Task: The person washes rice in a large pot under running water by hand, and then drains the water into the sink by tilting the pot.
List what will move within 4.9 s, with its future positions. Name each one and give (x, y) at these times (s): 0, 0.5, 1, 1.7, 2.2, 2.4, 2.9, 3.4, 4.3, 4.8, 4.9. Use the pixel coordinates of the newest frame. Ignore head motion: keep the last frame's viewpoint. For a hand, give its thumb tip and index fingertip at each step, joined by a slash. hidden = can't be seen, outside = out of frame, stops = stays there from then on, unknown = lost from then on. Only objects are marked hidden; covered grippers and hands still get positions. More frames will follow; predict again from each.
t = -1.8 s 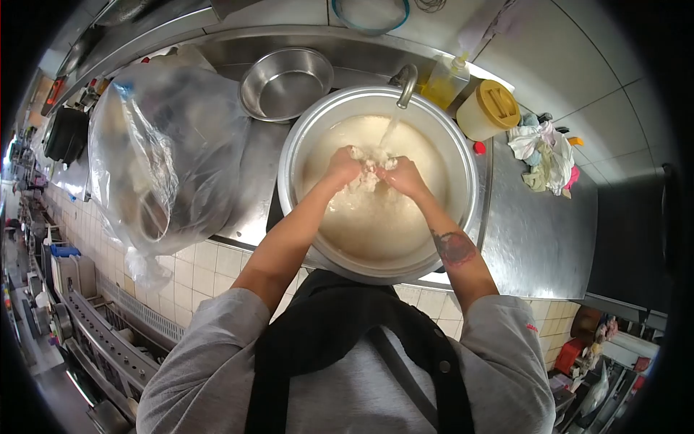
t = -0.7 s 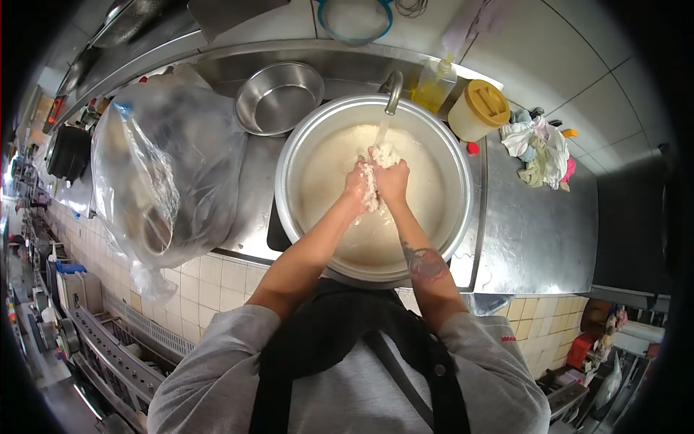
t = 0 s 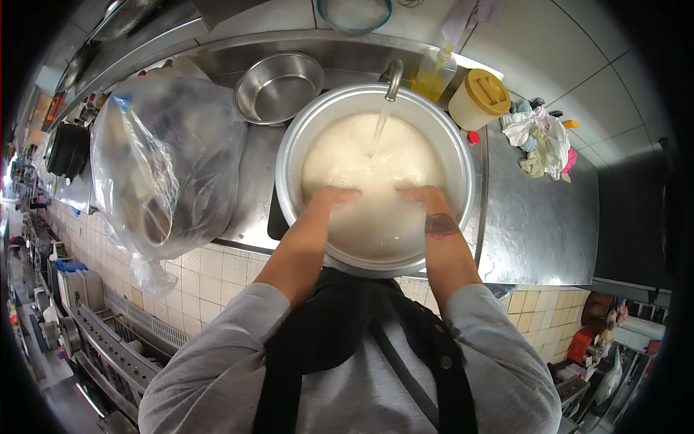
white rice: (374, 182) (372, 199) (372, 174) (376, 170) (377, 157) (377, 152) (370, 171) (373, 184) (372, 175) (373, 167) (373, 160)
left hand: (358, 193)/(351, 200) (362, 184)/(365, 186) (324, 159)/(316, 156) (361, 136)/(396, 154) (360, 136)/(350, 118) (364, 129)/(357, 125) (353, 185)/(336, 182) (353, 187)/(354, 198) (338, 160)/(334, 163) (365, 148)/(363, 158) (354, 147)/(344, 152)
right hand: (396, 194)/(402, 202) (373, 189)/(370, 197) (413, 161)/(423, 153) (400, 126)/(384, 139) (405, 142)/(416, 134) (396, 134)/(402, 135) (392, 162)/(402, 150) (393, 203)/(394, 207) (398, 158)/(415, 161) (374, 155)/(381, 159) (380, 155)/(391, 159)

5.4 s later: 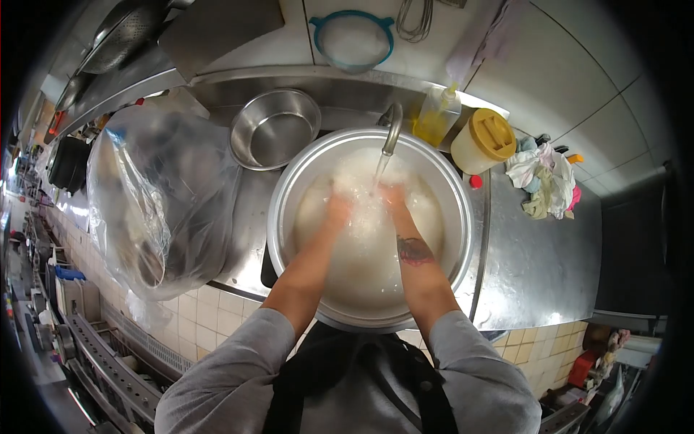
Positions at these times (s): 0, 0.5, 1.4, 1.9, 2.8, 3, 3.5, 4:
white rice: (367, 203) (361, 220) (361, 229) (367, 215) hidden hidden hidden hidden
left hand: (348, 205)/(345, 196) (377, 279)/(366, 264) (338, 245)/(331, 236) (390, 222)/(376, 206) (383, 156)/(377, 164) (386, 157)/(382, 165) (299, 240)/(288, 228) (285, 239)/(280, 238)
right hand: (372, 181)/(382, 177) (369, 186)/(371, 177) (354, 188)/(356, 187) (394, 140)/(393, 142) (388, 124)/(384, 135) (389, 123)/(385, 140) (460, 183)/(459, 172) (466, 212)/(468, 202)

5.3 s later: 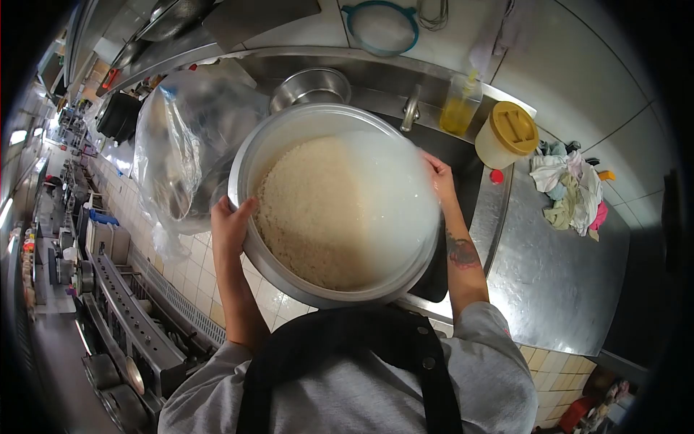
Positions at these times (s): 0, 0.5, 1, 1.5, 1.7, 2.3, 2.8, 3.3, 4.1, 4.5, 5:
large metal pot: (336, 205) (337, 203) (340, 203) (342, 200) (344, 200) (345, 199) (348, 198) (350, 196) (353, 195) stops
white rice: (319, 213) (320, 212) (322, 212) (327, 209) (330, 208) (335, 206) (341, 205) (348, 202) (353, 200) (355, 200) (358, 198)
left hand: (252, 199)/(246, 199) (259, 194)/(252, 197) (265, 189)/(256, 194) (270, 183)/(260, 190) (274, 180)/(265, 187) (278, 178)/(271, 182) (286, 172)/(279, 178) (293, 170)/(285, 175) (303, 164)/(298, 165) (307, 162)/(302, 161) (313, 161)/(308, 159)

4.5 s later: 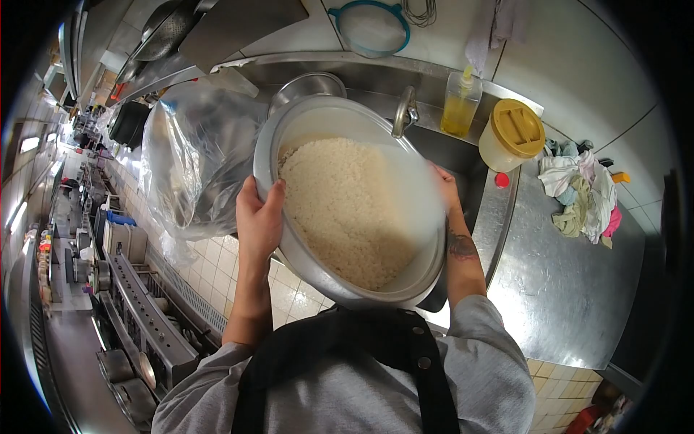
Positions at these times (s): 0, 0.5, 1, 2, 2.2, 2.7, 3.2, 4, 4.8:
large metal pot: (349, 203) (351, 202) (353, 201) (357, 200) (358, 200) (360, 199) (361, 199) stops
white rice: (343, 210) (346, 209) (350, 208) (356, 206) (358, 207) (361, 205) (363, 204) (367, 203) (370, 202)
left hand: (279, 181)/(278, 179) (284, 180)/(282, 177) (287, 179)/(286, 174) (294, 177)/(294, 173) (297, 174)/(296, 172) (303, 171)/(302, 170) (306, 170)/(305, 171) (311, 166)/(314, 166) (315, 166)/(318, 166)

